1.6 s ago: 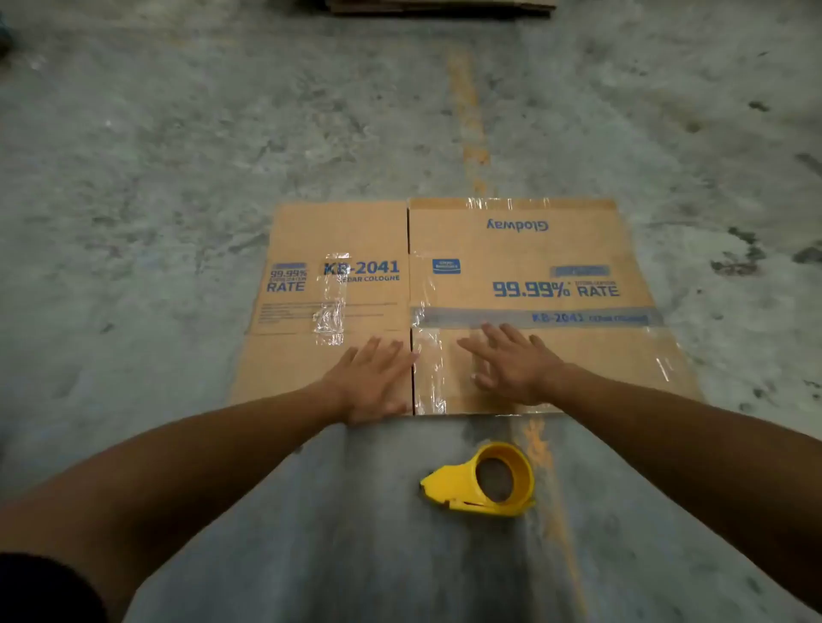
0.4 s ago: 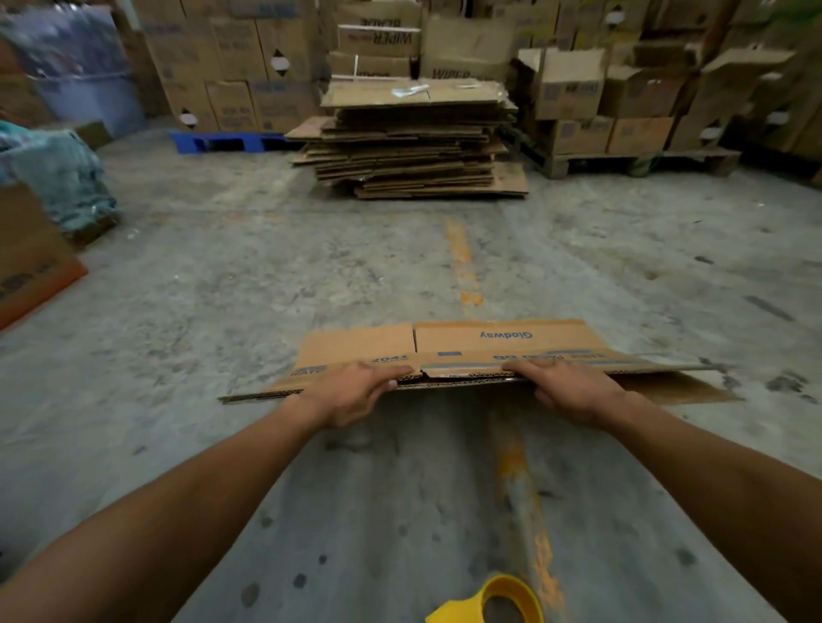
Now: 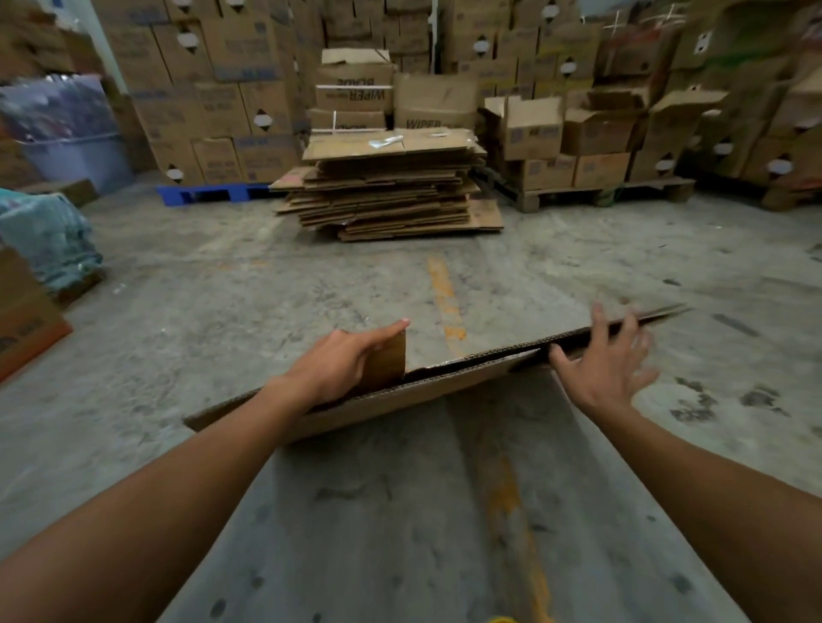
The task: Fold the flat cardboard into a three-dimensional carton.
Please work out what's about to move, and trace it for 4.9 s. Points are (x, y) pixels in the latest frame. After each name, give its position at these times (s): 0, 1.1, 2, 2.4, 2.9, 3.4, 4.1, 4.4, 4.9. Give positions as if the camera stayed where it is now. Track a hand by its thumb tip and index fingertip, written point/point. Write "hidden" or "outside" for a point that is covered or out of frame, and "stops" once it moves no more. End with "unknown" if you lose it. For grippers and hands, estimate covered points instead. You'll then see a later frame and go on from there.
brown cardboard carton with blue print: (430, 379) (405, 390) (398, 383) (403, 394) (396, 400) (407, 386) (401, 390) (408, 395) (407, 397)
left hand: (364, 340)/(404, 311) (291, 294)/(287, 255) (278, 287)/(269, 258) (348, 384)/(340, 349) (339, 398)/(334, 360) (337, 397)/(337, 356) (361, 341)/(382, 318) (335, 338)/(337, 308) (294, 355)/(282, 341)
right hand: (557, 349)/(591, 308) (551, 284)/(543, 245) (532, 312)/(490, 260) (499, 391)/(475, 335) (452, 344)/(460, 347) (412, 261)/(408, 223) (401, 309)/(433, 315) (403, 282)/(430, 306) (471, 325)/(477, 309)

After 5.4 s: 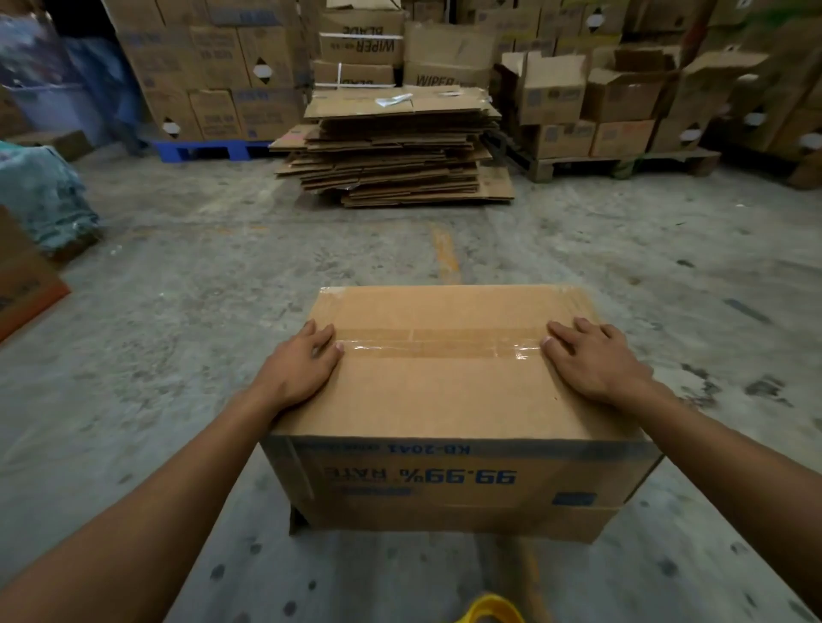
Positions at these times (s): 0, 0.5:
left hand: (340, 343)/(331, 325) (350, 361)/(334, 332)

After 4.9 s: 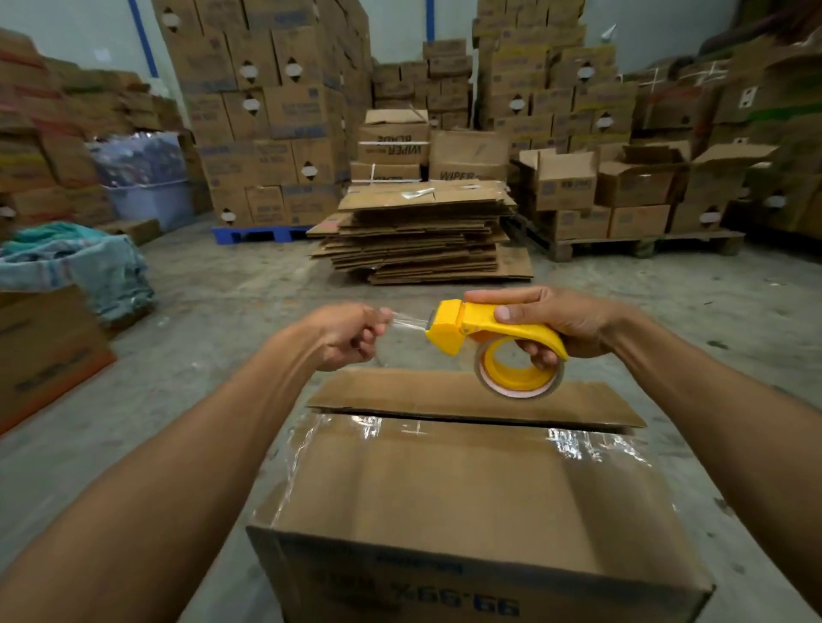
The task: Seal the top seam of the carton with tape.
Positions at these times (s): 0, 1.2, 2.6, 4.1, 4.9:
yellow tape dispenser with clear tape: (503, 343) (437, 416) (441, 420) (647, 427) (676, 447)
left hand: (384, 322)/(387, 322) (298, 415)/(294, 416) (384, 450)/(381, 405) (483, 465)/(458, 414) (621, 479)/(583, 419)
right hand: (499, 319)/(468, 298) (409, 402)/(398, 394) (413, 410)/(398, 401) (605, 412)/(579, 404) (639, 431)/(607, 420)

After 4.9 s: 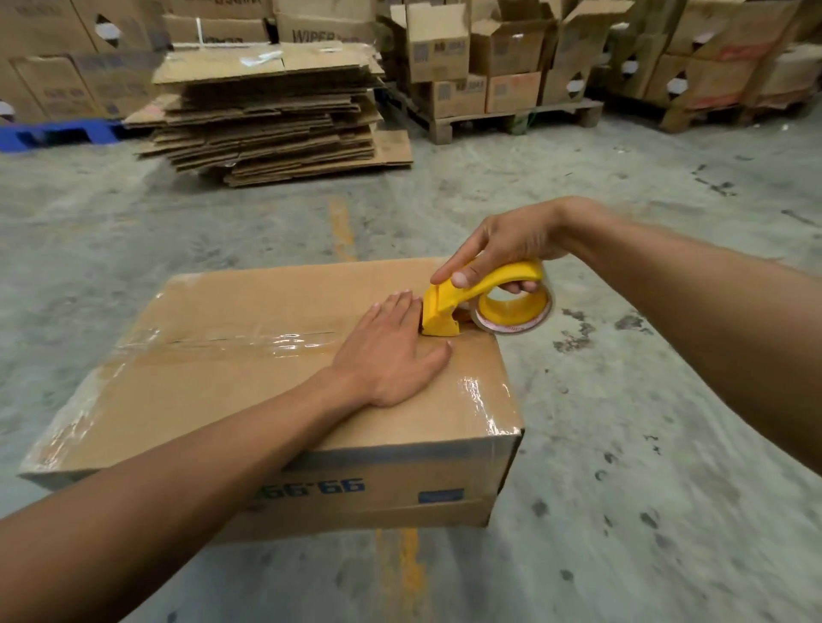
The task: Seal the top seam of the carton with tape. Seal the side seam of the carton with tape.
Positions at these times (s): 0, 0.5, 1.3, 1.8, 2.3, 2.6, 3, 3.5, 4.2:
brown cardboard carton with blue print: (302, 392) (295, 392) (304, 387) (317, 383) stops
yellow tape dispenser with clear tape: (492, 298) (603, 307) (584, 362) (572, 285) (529, 269) (542, 272) (546, 285) (606, 354) (523, 311)
left hand: (448, 339)/(420, 288) (453, 340)/(423, 292) (522, 337)/(489, 345) (473, 215)/(463, 238) (456, 215)/(455, 271) (470, 256)/(482, 265) (474, 273)/(473, 276) (388, 299)/(386, 303) (467, 250)/(456, 250)
right hand: (457, 288)/(435, 284) (570, 315)/(539, 296) (541, 355)/(533, 334) (575, 233)/(546, 224) (550, 206)/(504, 196) (560, 212)/(515, 201) (560, 230)/(518, 221) (612, 304)/(567, 285) (499, 260)/(511, 240)

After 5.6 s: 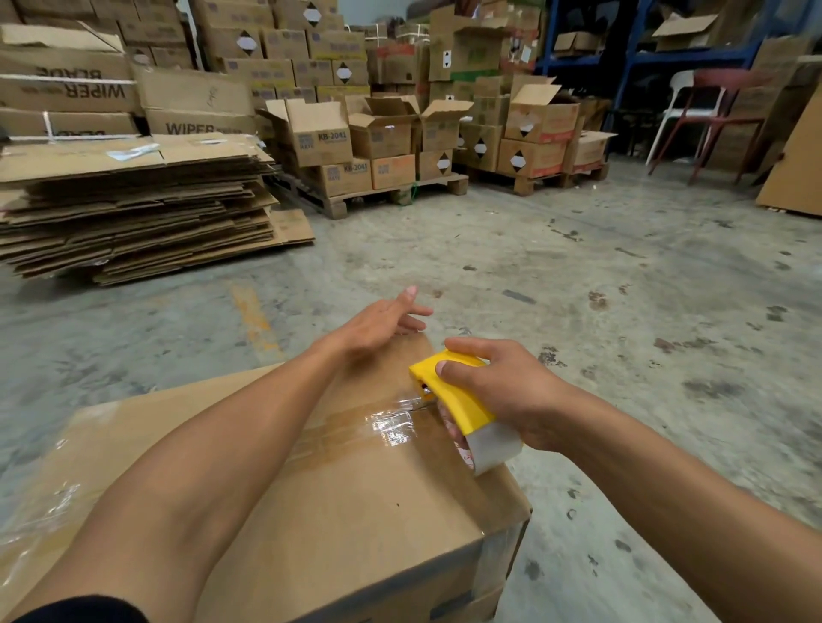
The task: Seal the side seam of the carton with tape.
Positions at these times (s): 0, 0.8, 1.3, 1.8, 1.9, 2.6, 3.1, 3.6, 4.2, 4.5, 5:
brown cardboard carton with blue print: (289, 495) (281, 497) (273, 516) (279, 527) (271, 533) (258, 565) (262, 576) (271, 570) (257, 567) (261, 569) (310, 533)
yellow tape dispenser with clear tape: (467, 409) (461, 414) (517, 507) (542, 558) outside outside outside outside outside outside outside
left hand: (417, 286)/(435, 317) (414, 357)/(442, 345) (424, 375)/(454, 361) (448, 418)/(483, 402) (449, 419)/(483, 403) (501, 499)/(535, 470) (507, 507)/(543, 472) (512, 519)/(547, 473) (548, 517)/(529, 501) (467, 554)/(496, 483) outside/(143, 575)
right hand: (435, 364)/(440, 337) (438, 366)/(426, 365) (481, 438)/(481, 419) (513, 492)/(508, 456) (547, 546)/(535, 494) (559, 599)/(542, 535) (595, 600)/(564, 547) outside outside outside outside

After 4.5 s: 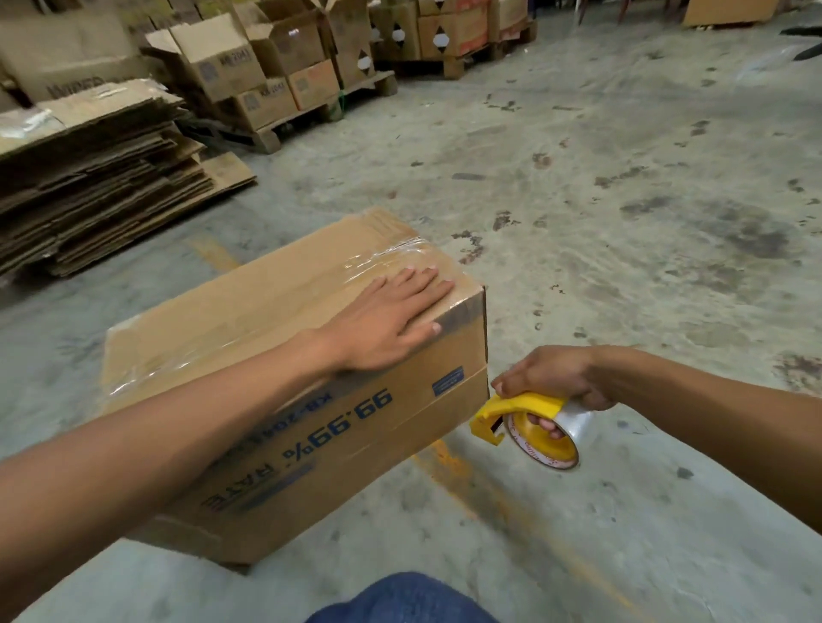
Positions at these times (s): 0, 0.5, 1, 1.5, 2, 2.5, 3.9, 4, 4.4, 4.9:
brown cardboard carton with blue print: (295, 379) (330, 363) (389, 322) (418, 298) (413, 302) stops
yellow tape dispenser with clear tape: (530, 425) (463, 473) (485, 439) (544, 363) (529, 252) (588, 218) (472, 286) (429, 289) (361, 271) (351, 276)
left hand: (438, 322)/(450, 276) (190, 461)/(211, 395) (374, 335)/(373, 294) (447, 271)/(449, 254) (409, 196)/(425, 244) (503, 140)/(503, 219) (318, 280)/(313, 286) (302, 266)/(299, 275) (256, 261)/(259, 261) (273, 257)/(276, 262)
right hand: (500, 392)/(502, 408) (424, 444)/(422, 453) (444, 407)/(434, 409) (506, 326)/(486, 323) (532, 183)/(491, 203) (579, 158)/(592, 220) (436, 250)/(409, 241) (389, 256)/(370, 247) (320, 244)/(316, 236) (313, 250)/(315, 242)

